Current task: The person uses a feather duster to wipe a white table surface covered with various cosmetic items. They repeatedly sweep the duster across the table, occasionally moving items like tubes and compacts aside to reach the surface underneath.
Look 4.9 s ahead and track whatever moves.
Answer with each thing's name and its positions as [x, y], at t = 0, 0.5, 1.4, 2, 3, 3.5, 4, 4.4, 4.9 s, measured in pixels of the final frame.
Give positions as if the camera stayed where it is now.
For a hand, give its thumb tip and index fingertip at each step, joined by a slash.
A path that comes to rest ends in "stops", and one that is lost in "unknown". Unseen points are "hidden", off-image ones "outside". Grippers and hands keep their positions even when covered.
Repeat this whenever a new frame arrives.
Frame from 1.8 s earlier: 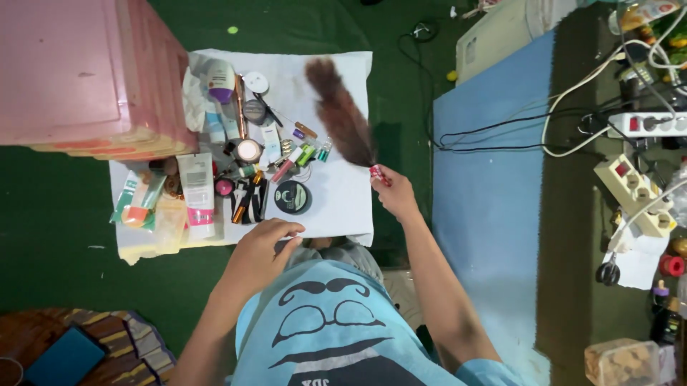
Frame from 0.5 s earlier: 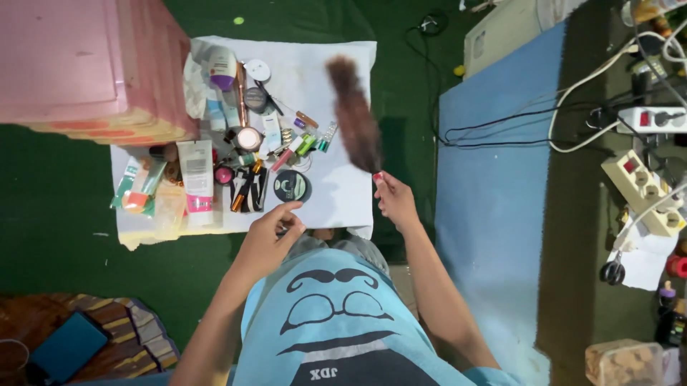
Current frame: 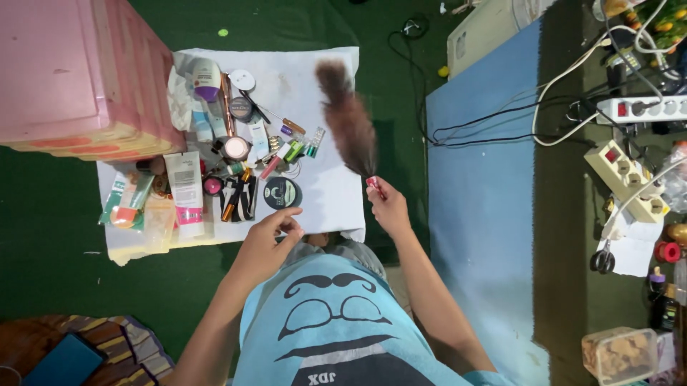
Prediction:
brown feather duster: [349, 125] [332, 132] [326, 100] [367, 139] [360, 140] [354, 128] [340, 123] [331, 120] [332, 129]
thin silver makeup pencil: hidden hidden hidden hidden [255, 147] [282, 96] [272, 90] stops
left hand: [301, 235]/[303, 214] [300, 234]/[303, 213] [282, 240]/[286, 219] [257, 220]/[256, 194] [241, 155]/[239, 158] [265, 111]/[269, 111] [269, 125]/[265, 117] [251, 192]/[248, 184] [263, 207]/[257, 197]
right hand: [369, 191]/[371, 182] [371, 188]/[373, 176] [350, 166]/[353, 157] [376, 208]/[380, 212] [369, 207]/[371, 212] [364, 194]/[366, 199] [356, 184]/[357, 193] [355, 181]/[360, 183] [362, 189]/[369, 184]

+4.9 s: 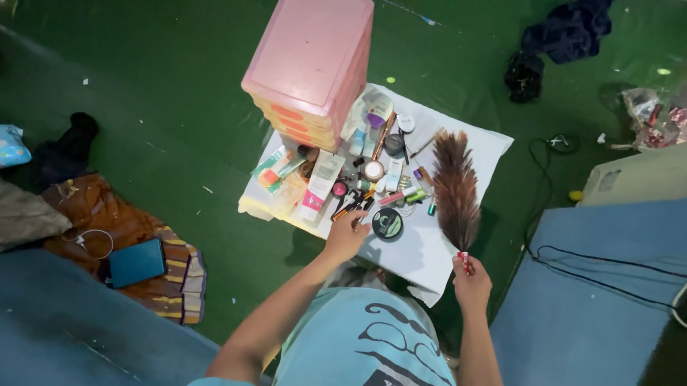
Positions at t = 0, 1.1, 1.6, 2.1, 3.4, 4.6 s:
brown feather duster: [456, 194] [454, 190] [455, 191] [457, 188] [440, 189] [444, 190]

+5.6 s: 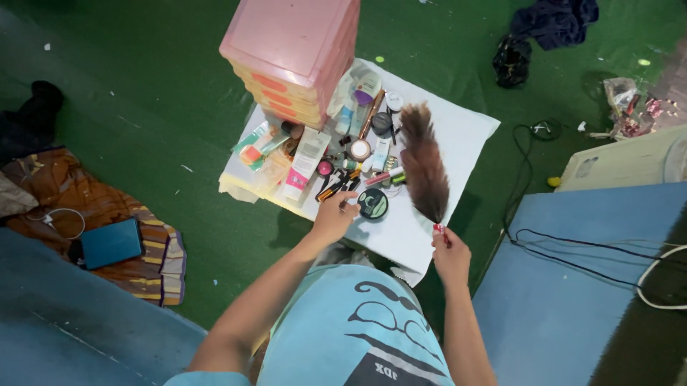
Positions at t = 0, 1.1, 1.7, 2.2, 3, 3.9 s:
brown feather duster: [424, 166] [404, 172] [379, 188] [433, 179] [438, 181] [464, 154]
right hand: [438, 233]/[443, 230] [431, 241]/[436, 234] [420, 248]/[427, 240] [443, 242]/[444, 242] [444, 245]/[444, 246] [447, 218]/[447, 218]

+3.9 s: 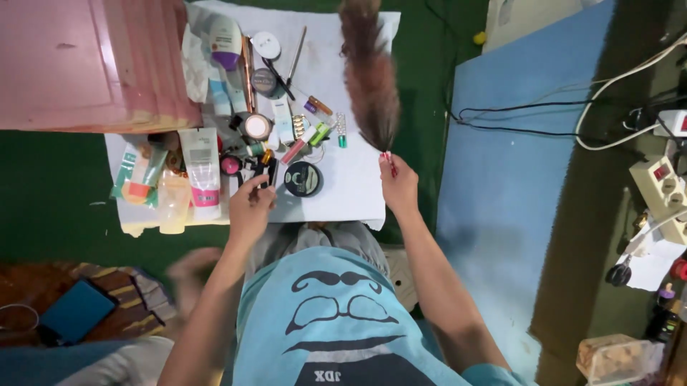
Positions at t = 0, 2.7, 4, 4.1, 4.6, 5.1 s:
brown feather duster: [371, 80] [357, 81] [370, 103] [385, 113] [385, 123] [394, 91]
right hand: [381, 159]/[382, 157] [384, 155]/[383, 158] [398, 172]/[397, 172] [400, 185]/[401, 183] [394, 197]/[400, 189] [400, 132]/[402, 129]

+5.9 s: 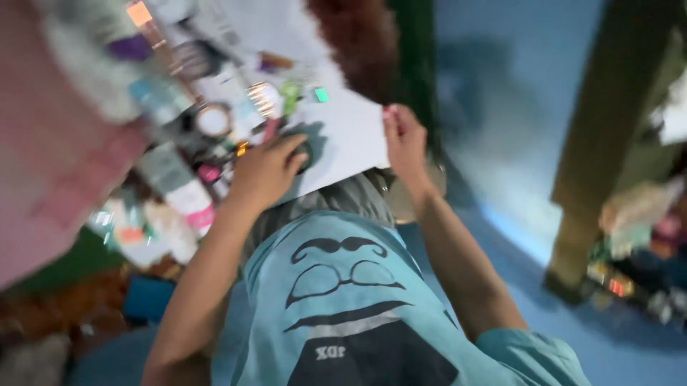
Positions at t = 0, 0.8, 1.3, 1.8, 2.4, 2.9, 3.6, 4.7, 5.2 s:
brown feather duster: [360, 41] [372, 80] [355, 80] [338, 1] [323, 64] [338, 61] outside [319, 26] [350, 102]
left hand: [300, 157]/[304, 137] [325, 162]/[332, 146] [311, 165]/[317, 147] [307, 198]/[307, 177] [322, 214]/[319, 195] [319, 218]/[318, 197] [291, 217]/[289, 198] [281, 218]/[279, 199] [307, 211]/[304, 192]
right hand: [385, 116]/[387, 109] [390, 172]/[386, 178] [375, 161]/[385, 159] [375, 103]/[385, 93] [380, 129]/[381, 119] [384, 132]/[389, 119] [360, 87]/[370, 83] [365, 113]/[367, 116] [393, 162]/[400, 161]

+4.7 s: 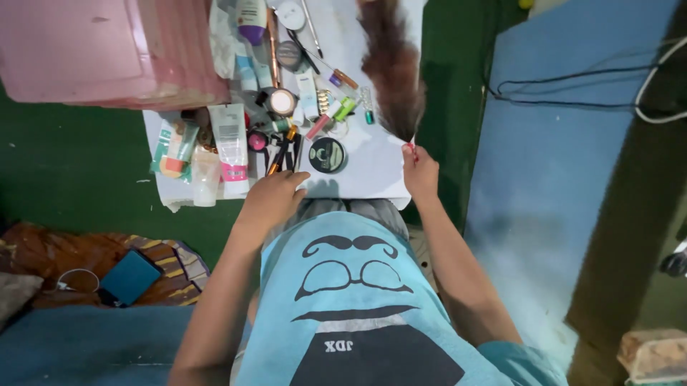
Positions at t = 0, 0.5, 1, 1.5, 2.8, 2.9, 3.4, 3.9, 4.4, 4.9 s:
brown feather duster: [393, 70] [396, 138] [395, 128] [370, 59] [392, 117] [394, 124] [429, 112] [404, 90] [397, 81] [306, 68]
left hand: [303, 192]/[309, 178] [327, 201]/[330, 187] [331, 198]/[336, 185] [314, 196]/[320, 183] [322, 193]/[326, 185] [325, 197]/[328, 188] [328, 202]/[331, 191] [314, 194]/[317, 185] [304, 191]/[305, 183] [300, 231]/[302, 211]
right hand: [405, 147]/[407, 154] [417, 203]/[423, 208] [421, 191]/[428, 199] [414, 115]/[429, 119] [408, 194]/[418, 187] [405, 203]/[417, 193] [429, 182]/[425, 189] [419, 147]/[427, 150] [416, 146]/[420, 150] [286, 71]/[287, 48]

